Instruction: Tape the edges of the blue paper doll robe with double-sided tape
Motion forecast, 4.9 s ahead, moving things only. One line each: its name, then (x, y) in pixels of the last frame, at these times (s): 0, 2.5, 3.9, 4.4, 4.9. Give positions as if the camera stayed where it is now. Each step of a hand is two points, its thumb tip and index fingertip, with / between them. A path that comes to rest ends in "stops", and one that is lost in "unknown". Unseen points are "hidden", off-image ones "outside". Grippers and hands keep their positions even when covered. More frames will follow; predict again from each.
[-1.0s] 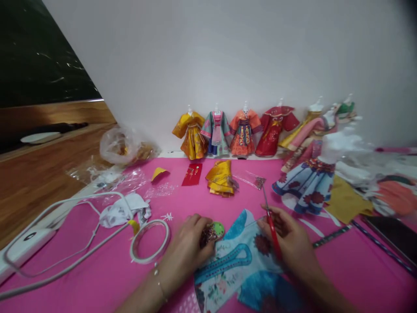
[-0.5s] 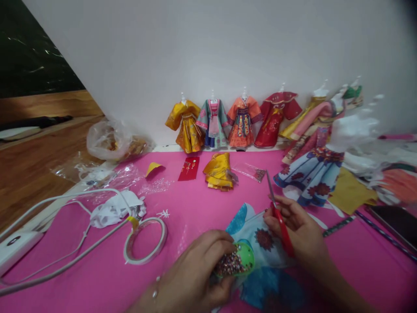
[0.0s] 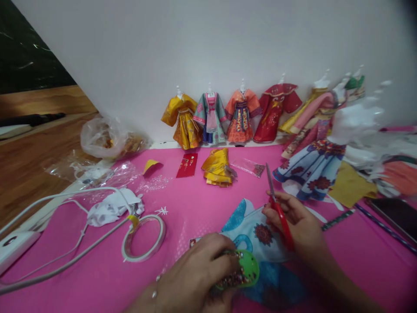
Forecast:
red-handled scissors: (277, 209) (279, 249) hidden hidden (278, 244)
small green oval tray of beads: (237, 271) (233, 252) (234, 254) (234, 254) (214, 224)
left hand: (228, 283)/(246, 275) (222, 266)/(235, 245) (228, 266)/(238, 248) (224, 266)/(237, 246) (210, 232)/(213, 217)
right hand: (262, 207)/(268, 197) (298, 264)/(268, 244) unknown

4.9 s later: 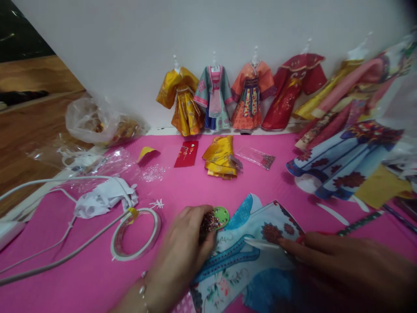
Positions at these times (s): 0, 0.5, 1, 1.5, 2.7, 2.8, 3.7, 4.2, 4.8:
red-handled scissors: (291, 250) (293, 250) (290, 252) (290, 252) (289, 253) (289, 253) (288, 227) stops
small green oval tray of beads: (214, 220) (217, 217) (211, 220) (211, 220) (211, 220) (211, 220) (216, 219) (213, 222) (226, 238)
left hand: (210, 230)/(214, 213) (219, 243)/(231, 232) (251, 290)/(246, 278) (253, 294)/(244, 279) (245, 296)/(240, 284) (245, 292)/(240, 280) (220, 239)/(225, 238) (210, 230)/(215, 224) (221, 250)/(231, 236)
right hand: (310, 260)/(271, 236) (309, 254)/(270, 236) (306, 255)/(268, 241) (303, 254)/(269, 240) (303, 257)/(267, 241) (303, 258)/(267, 242) (295, 234)/(274, 221) unknown

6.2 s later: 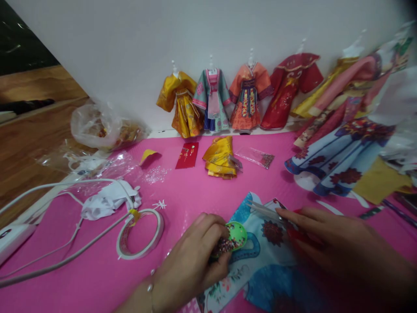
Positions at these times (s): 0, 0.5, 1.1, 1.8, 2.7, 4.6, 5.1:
red-handled scissors: (285, 223) (286, 224) (286, 224) (286, 224) (282, 240) hidden (289, 247)
small green oval tray of beads: (230, 239) (230, 239) (230, 239) (230, 240) (231, 240) (238, 246) (217, 219)
left hand: (224, 252)/(231, 246) (224, 251)/(235, 240) (225, 250)/(235, 241) (223, 252)/(234, 243) (225, 251)/(232, 249) (232, 261)/(238, 255) (211, 229)/(217, 222)
right hand: (295, 229)/(274, 212) (293, 230)/(273, 213) (294, 231)/(274, 214) (294, 230)/(274, 213) (297, 245)/(271, 228) unknown

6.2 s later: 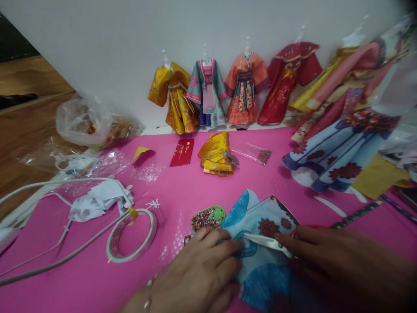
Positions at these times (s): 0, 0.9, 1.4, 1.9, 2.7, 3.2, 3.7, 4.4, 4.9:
red-handled scissors: (285, 248) (284, 248) (285, 248) (285, 228) (284, 223) (283, 232) (280, 246) (279, 254) (279, 246)
small green oval tray of beads: (208, 218) (208, 218) (208, 218) (208, 218) (212, 220) (229, 240) (231, 243) (234, 246) (231, 241)
left hand: (239, 279)/(241, 276) (238, 281)/(242, 278) (238, 282)/(240, 278) (229, 261)/(236, 267) (208, 232)/(212, 227) (220, 254)/(235, 241) (221, 256)/(234, 245) (223, 258)/(236, 248) (222, 251)/(233, 243)
right hand: (300, 255)/(268, 247) (300, 255)/(266, 241) (300, 254)/(267, 243) (297, 235)/(276, 226) (296, 233)/(276, 220) (298, 247)/(272, 227) (302, 257)/(268, 239) (304, 264)/(266, 251) (303, 254)/(265, 233)

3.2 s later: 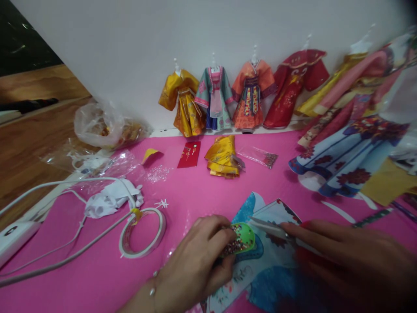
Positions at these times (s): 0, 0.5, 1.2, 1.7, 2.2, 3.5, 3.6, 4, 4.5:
red-handled scissors: (290, 235) (287, 249) (286, 256) (287, 248) (294, 245) (293, 250) stops
small green oval tray of beads: (237, 240) (239, 243) (242, 246) (239, 241) (216, 214) stops
left hand: (228, 253)/(243, 241) (229, 255)/(242, 245) (230, 258)/(244, 249) (230, 251)/(240, 243) (213, 222)/(218, 212) (258, 303)/(254, 271) (258, 303)/(254, 271) (252, 302)/(254, 273) (254, 299)/(254, 271)
right hand: (306, 251)/(279, 229) (310, 261)/(275, 241) (312, 268)/(273, 253) (311, 258)/(273, 235) (315, 243)/(274, 229) (315, 251)/(273, 235) (315, 250)/(273, 232) (312, 251)/(273, 235) (313, 252)/(275, 238)

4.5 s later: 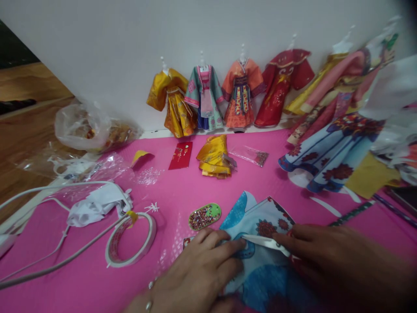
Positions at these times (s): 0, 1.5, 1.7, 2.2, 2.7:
red-handled scissors: (283, 248) (280, 215) (279, 214) (278, 213) (289, 214)
small green oval tray of beads: (205, 217) (200, 209) (192, 202) (183, 194) (182, 190)
left hand: (246, 300)/(246, 272) (200, 216)/(202, 213) (191, 208)/(192, 202) (188, 200)/(187, 193) (197, 209)/(200, 201)
right hand: (302, 249)/(266, 237) (287, 219)/(273, 203) (286, 220)/(275, 206) (285, 221)/(272, 206) (298, 228)/(283, 210)

